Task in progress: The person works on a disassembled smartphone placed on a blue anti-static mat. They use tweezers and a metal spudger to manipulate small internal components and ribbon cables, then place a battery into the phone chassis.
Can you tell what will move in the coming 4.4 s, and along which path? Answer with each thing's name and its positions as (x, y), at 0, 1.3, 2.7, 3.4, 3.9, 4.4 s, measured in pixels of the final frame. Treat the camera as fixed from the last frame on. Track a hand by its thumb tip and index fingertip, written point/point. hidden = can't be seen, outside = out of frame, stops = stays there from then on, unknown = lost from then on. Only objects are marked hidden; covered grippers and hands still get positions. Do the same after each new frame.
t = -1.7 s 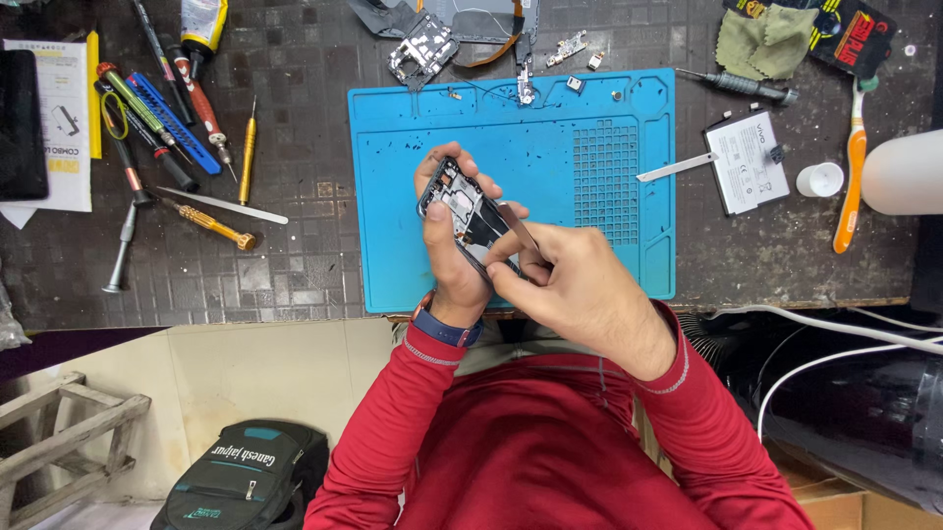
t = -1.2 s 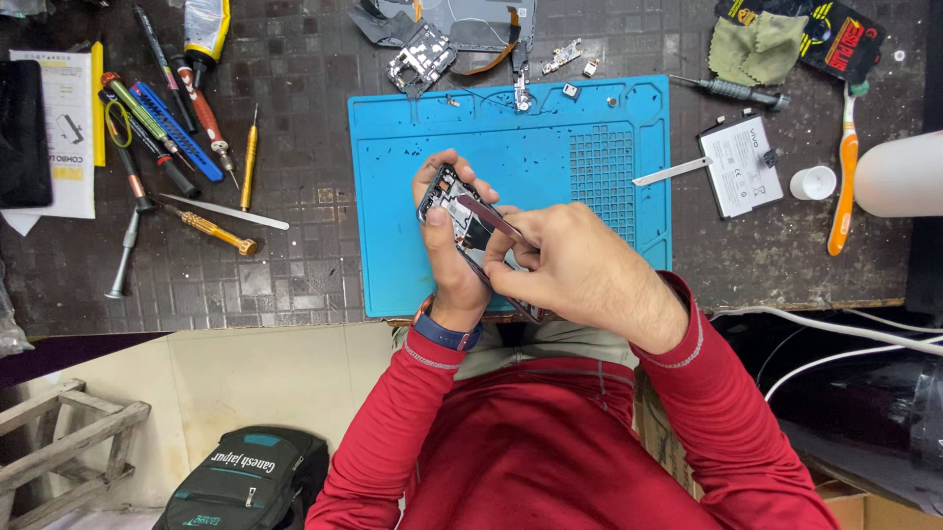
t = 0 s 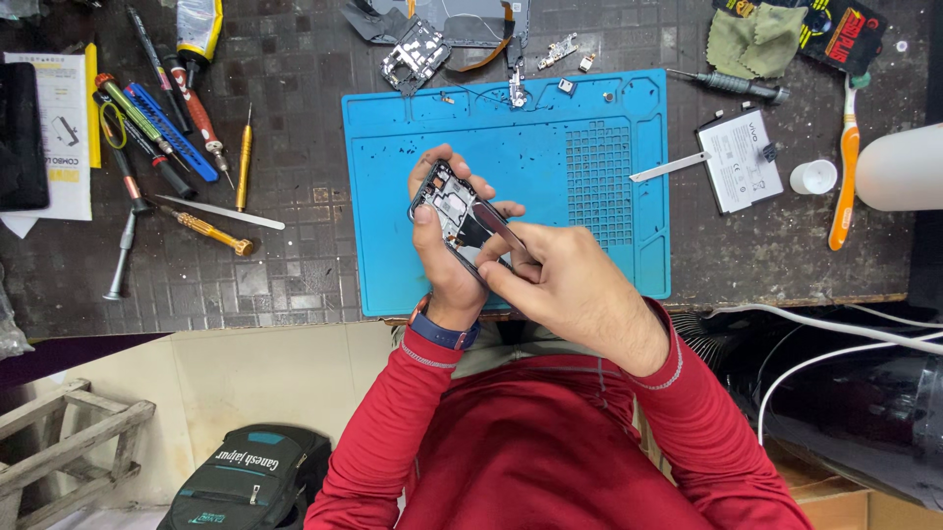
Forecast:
open smartphone chassis: (471, 228) (482, 229) (545, 231) stops
metal tweezers: (507, 236) (532, 210) (625, 279) (611, 275) (621, 266) (635, 278)
left hand: (423, 204)/(444, 149) (404, 205)/(441, 139) (510, 287)/(454, 182) (512, 283)/(482, 184) (511, 283)/(482, 187) (512, 281)/(481, 202)
right hand: (488, 273)/(494, 265) (533, 244)/(533, 246) (581, 274)/(609, 260) (576, 271)/(602, 260) (590, 266)/(606, 264) (593, 274)/(619, 267)

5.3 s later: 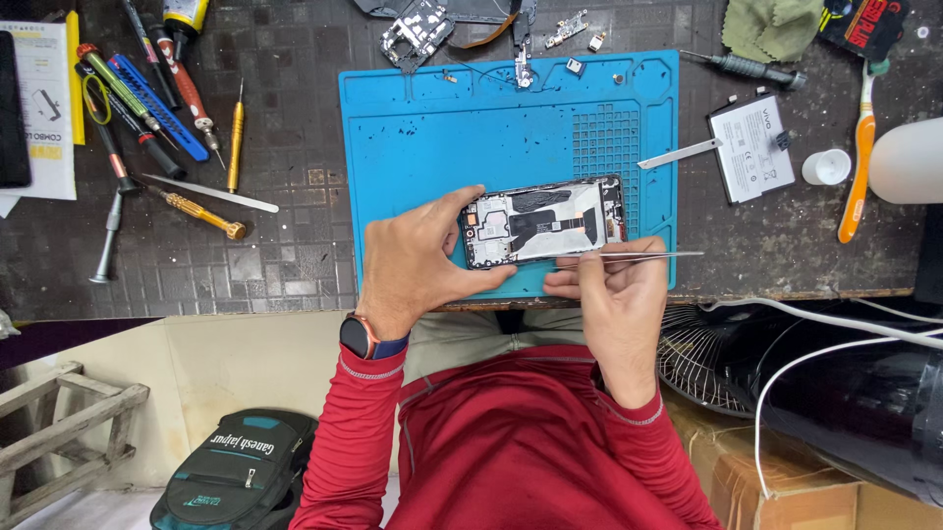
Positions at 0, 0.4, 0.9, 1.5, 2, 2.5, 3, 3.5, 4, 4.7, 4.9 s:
metal tweezers: (622, 255) (629, 272) (629, 275) (622, 270) (628, 252) (632, 257) (630, 255) (620, 253) (612, 250) (608, 255) (605, 255)
left hand: (511, 265)/(480, 188) (513, 264)/(476, 192) (513, 263)/(475, 193) (513, 263)/(473, 193) (515, 262)/(475, 189) (512, 263)/(473, 191) (513, 264)/(474, 192) (509, 264)/(474, 189) (501, 260)/(469, 172) stops
right hand: (588, 251)/(607, 249) (588, 261)/(613, 258) (588, 264)/(614, 263) (583, 260)/(586, 247) (588, 250)/(595, 239) (589, 253)/(601, 242) (588, 256)/(598, 244) (582, 251)/(588, 239) (572, 249)/(577, 238) stops

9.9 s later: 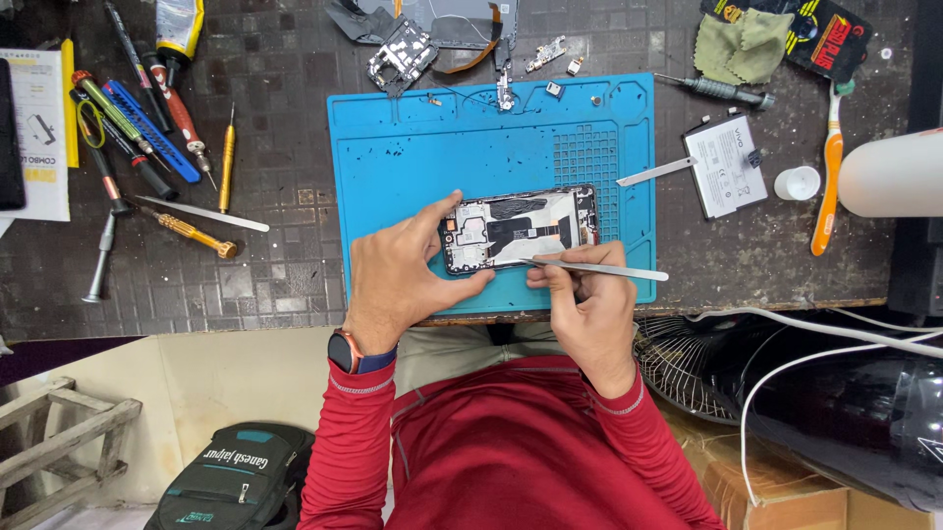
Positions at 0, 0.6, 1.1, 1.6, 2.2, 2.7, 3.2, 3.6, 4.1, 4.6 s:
metal tweezers: (592, 268) (591, 268) (589, 268) (627, 265) (625, 270) (624, 269) (630, 261) (630, 267) (637, 268) (638, 268)
left hand: (488, 273)/(455, 192) (489, 271)/(456, 191) (490, 274)/(456, 190) (497, 275)/(487, 221) (514, 259)/(501, 262) (507, 255)/(506, 252) (523, 263)/(513, 261) (530, 273)/(512, 273) (523, 271)/(511, 269) (508, 265)/(501, 259)
right hand: (552, 264)/(569, 260) (554, 263)/(570, 262) (557, 261)/(570, 260) (583, 255)/(602, 253) (582, 259)/(604, 258) (583, 258)/(604, 257) (586, 250)/(605, 248) (587, 256)/(606, 254) (593, 255)/(613, 253) (596, 255)/(617, 254)

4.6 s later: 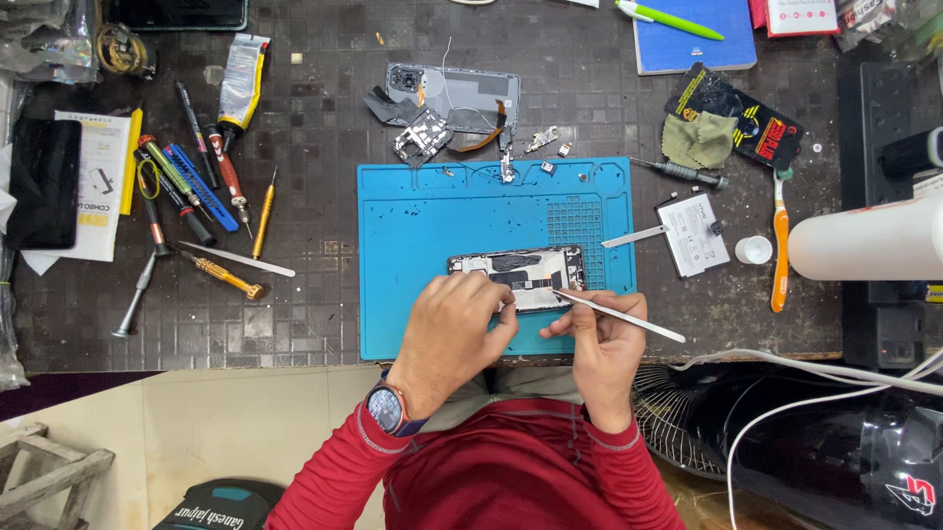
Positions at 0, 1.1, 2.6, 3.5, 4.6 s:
metal tweezers: (617, 315) (614, 315) (523, 308) (509, 307) (511, 304)
left hand: (505, 310)/(499, 304) (515, 315)/(505, 300) (474, 322)/(460, 245) stops
right hand: (581, 303)/(599, 303) (578, 305)/(595, 303) (514, 318)/(519, 297) (512, 310)/(514, 297) (513, 309)/(517, 295)

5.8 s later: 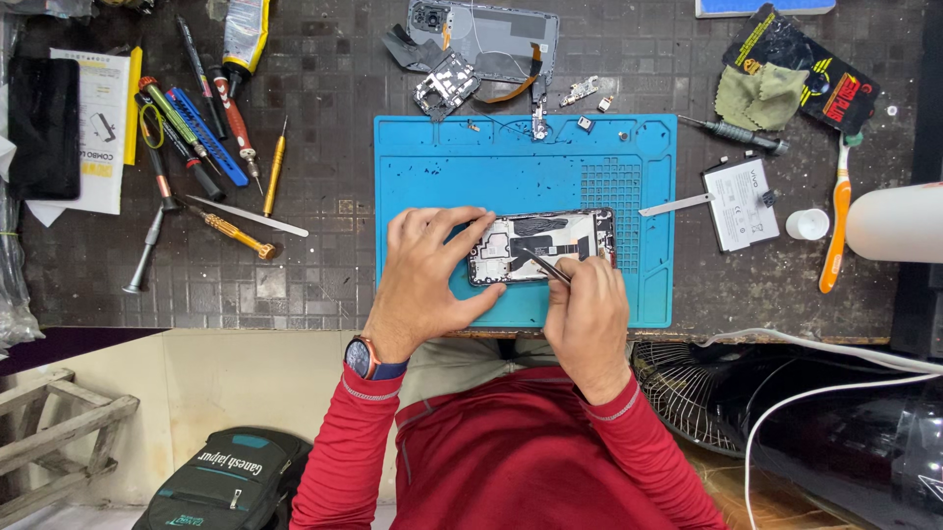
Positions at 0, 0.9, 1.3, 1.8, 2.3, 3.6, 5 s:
metal tweezers: (553, 271) (630, 244) (625, 221) (598, 237) (564, 278) (592, 249) (601, 253)
left hand: (498, 290)/(492, 218) (499, 289)/(491, 218) (500, 288)/(491, 217) (500, 288)/(491, 217) (502, 291)/(490, 217) (549, 257)/(548, 256) (553, 259)/(551, 256)
right hand: (556, 278)/(561, 267) (599, 253)/(600, 258) (601, 229)/(604, 230) (577, 256)/(590, 242) (559, 286)/(568, 274) (566, 264)/(566, 260) (569, 264)/(567, 260)

